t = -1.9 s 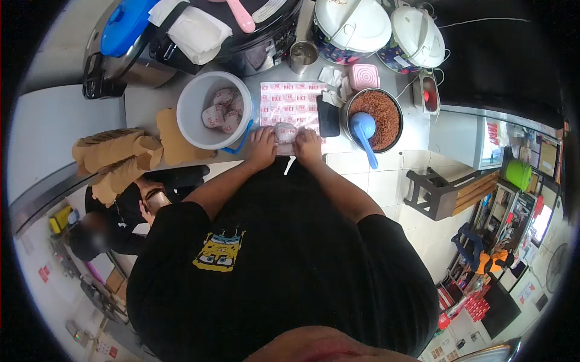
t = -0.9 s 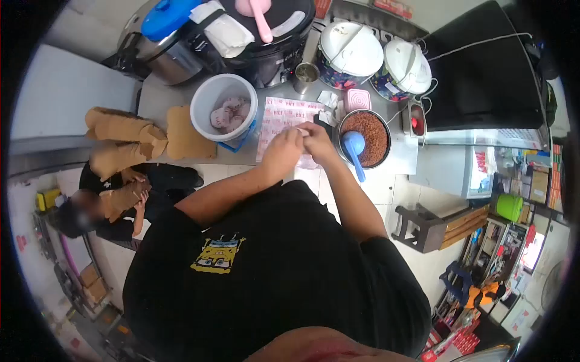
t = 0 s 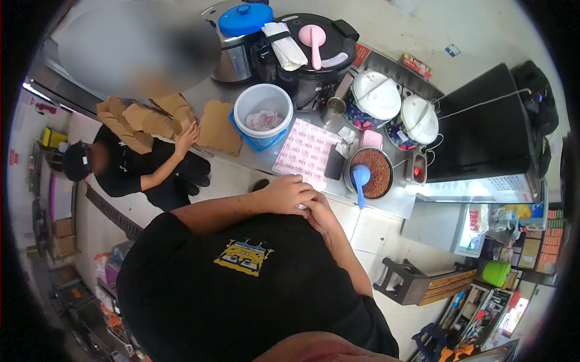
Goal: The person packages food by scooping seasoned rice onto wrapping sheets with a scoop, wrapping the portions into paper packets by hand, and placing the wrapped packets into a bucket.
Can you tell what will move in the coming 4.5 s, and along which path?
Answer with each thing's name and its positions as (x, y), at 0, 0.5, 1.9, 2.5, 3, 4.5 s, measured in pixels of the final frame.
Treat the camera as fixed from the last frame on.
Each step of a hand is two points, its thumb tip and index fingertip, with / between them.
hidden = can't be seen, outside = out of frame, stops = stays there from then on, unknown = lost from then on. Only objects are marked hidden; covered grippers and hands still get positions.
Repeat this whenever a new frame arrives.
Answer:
paper-wrapped rice packet: (303, 205) (263, 106) hidden hidden hidden hidden
blue plastic scoop: (361, 177) (361, 177) (382, 165) (362, 168) stops
crumpled white tissue: (343, 148) (343, 148) (343, 148) (343, 148) (343, 148) (343, 164)
left hand: (303, 214)/(315, 196) (273, 137)/(284, 125) (331, 160)/(325, 156) (308, 177)/(312, 153) (320, 170)/(321, 156) (343, 165)/(341, 166)
right hand: (300, 199)/(297, 191) (295, 145)/(299, 140) (386, 175)/(391, 175) (367, 176)/(371, 177) (367, 179)/(368, 181) (366, 180)/(368, 181)

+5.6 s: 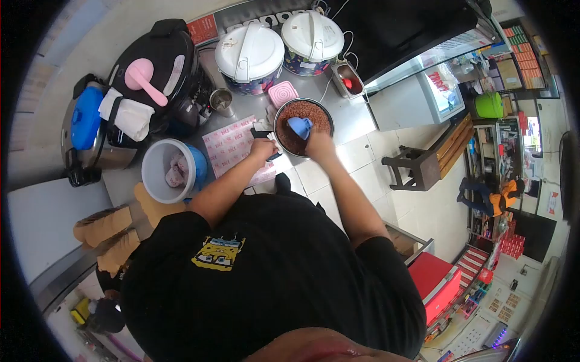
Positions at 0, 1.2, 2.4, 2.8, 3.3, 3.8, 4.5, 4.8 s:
blue plastic scoop: (300, 127) (297, 133) (293, 136) (296, 130) (289, 131) (301, 130) (262, 148) (236, 155)
crumpled white tissue: (273, 139) (275, 139) (275, 137) (269, 130) (271, 127) (266, 126) (261, 125) (261, 125)
round portion of seasoned rice: hidden (289, 137) (286, 137) (290, 130) (281, 132) (297, 128) (259, 149) (253, 150)
left hand: (275, 140)/(277, 145) (279, 143)/(278, 146) (278, 142)/(277, 146) (272, 135)/(272, 141) (273, 133)/(272, 134) (267, 131)/(266, 135) (234, 181)/(224, 181) (234, 181)/(227, 183)
right hand: (312, 141)/(315, 133) (309, 139)/(308, 134) (306, 140)/(304, 137) (310, 138)/(311, 138) (301, 140)/(302, 140) (316, 144)/(313, 146) (280, 156)/(277, 154) (257, 166)/(247, 152)

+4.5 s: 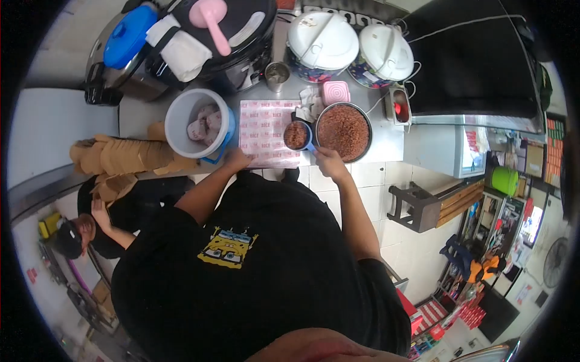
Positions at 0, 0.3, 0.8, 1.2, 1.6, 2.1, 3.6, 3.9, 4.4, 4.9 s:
pink-printed wrapping sheet for a rice packet: (269, 134) (269, 134) (262, 134) (265, 134) (267, 136) (263, 139) (251, 150) (252, 154) (259, 146) (257, 144)
blue plastic scoop: (299, 137) (270, 132) (269, 134) (333, 132) (332, 139) stops
round portion of seasoned rice: (295, 136) (288, 135) (277, 134) (268, 133) (268, 133) (267, 133) (255, 153) (256, 154) hidden hidden
left hand: (255, 157)/(245, 152) (254, 156)/(246, 155) (255, 156)/(252, 159) (251, 153)/(247, 153) (246, 144)/(250, 148) (260, 181)/(256, 158) (239, 157)/(239, 156) (238, 167)/(240, 162) (234, 145)/(232, 145) (263, 180)/(262, 157)
right hand: (316, 152)/(312, 149) (287, 151)/(282, 134) (283, 157)/(276, 140) (330, 162)/(336, 143) (317, 166)/(324, 151) (279, 154)/(279, 152) (277, 158)/(276, 157) (276, 171)/(275, 170) (284, 146)/(284, 149) (278, 147)/(281, 140)

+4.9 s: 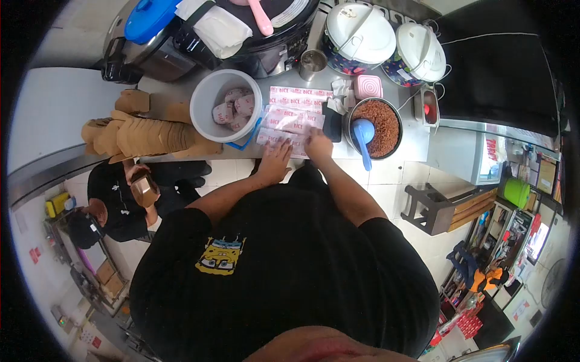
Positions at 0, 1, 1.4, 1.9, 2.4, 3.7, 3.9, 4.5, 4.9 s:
pink-printed wrapping sheet for a rice packet: (289, 132) (291, 139) (288, 142) (285, 142) (285, 142) (285, 134) (290, 138) (301, 128) (288, 118)
left hand: (291, 170)/(291, 146) (284, 145)/(289, 135) (270, 153)/(276, 144) (271, 139)/(274, 132) (270, 141)/(271, 138) (277, 140)/(275, 132) (283, 140)/(278, 140) (287, 140)/(287, 125) (277, 133)/(284, 101)
right hand: (308, 137)/(311, 130) (295, 152)/(293, 147) (302, 156)/(301, 150) (305, 141)/(313, 132) (299, 148)/(301, 144) (293, 139)/(296, 141) (301, 136)/(304, 139) (296, 130)/(304, 116) (299, 122)/(298, 95)

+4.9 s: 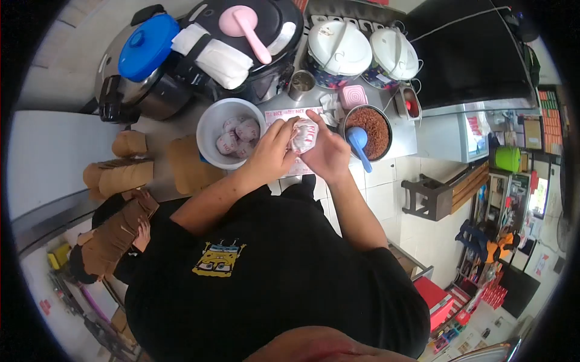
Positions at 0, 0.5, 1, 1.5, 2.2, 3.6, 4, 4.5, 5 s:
pink-printed wrapping sheet for a rice packet: (304, 136) (255, 184) (229, 155) (237, 150) (245, 132) hidden hidden hidden hidden
blue plastic scoop: (358, 140) (358, 140) (358, 140) (358, 140) (358, 140) (361, 123) (360, 124) (360, 124) (358, 128)
left hand: (294, 151)/(297, 121) (262, 194)/(261, 168) (214, 156)/(197, 135) (214, 156)/(199, 136) (205, 151)/(197, 131) (335, 119)/(338, 101) (337, 119)/(340, 110) (331, 109)/(329, 108) (332, 124)/(330, 122)
right hand: (315, 138)/(306, 115) (257, 175)/(250, 168) (236, 152)/(223, 146) (241, 143)/(236, 140) (361, 167)/(369, 157) (363, 141)/(372, 125) (361, 141)/(369, 124) (365, 137)/(370, 122) (363, 141)/(368, 127)

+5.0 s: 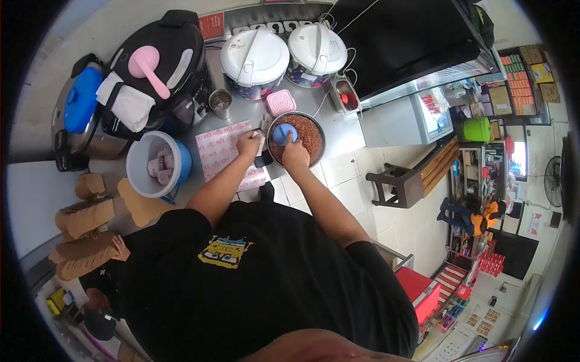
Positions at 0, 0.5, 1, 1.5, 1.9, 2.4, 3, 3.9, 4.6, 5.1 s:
blue plastic scoop: (285, 135) (285, 136) (293, 134) (281, 140) (312, 138) (304, 139) (302, 124) (302, 147) (301, 145) (313, 130)
crumpled white tissue: (259, 138) (260, 139) (262, 140) (264, 139) (265, 144) (267, 147) (267, 144) (269, 151) stops
left hand: (259, 136)/(258, 134) (259, 143)/(257, 138) (264, 139)/(266, 141) (267, 139)/(266, 139) (265, 138)/(272, 141) (268, 146)/(272, 145) (267, 145)/(267, 141) (270, 153)/(270, 152) stops
right hand: (289, 148)/(293, 132) (292, 153)/(294, 135) (303, 147)/(308, 138) (284, 157)/(286, 139) (319, 151)/(324, 146) (310, 152)/(314, 149) (307, 141)/(317, 127) (313, 156)/(315, 157) (310, 156)/(311, 155) (318, 144)/(324, 136)

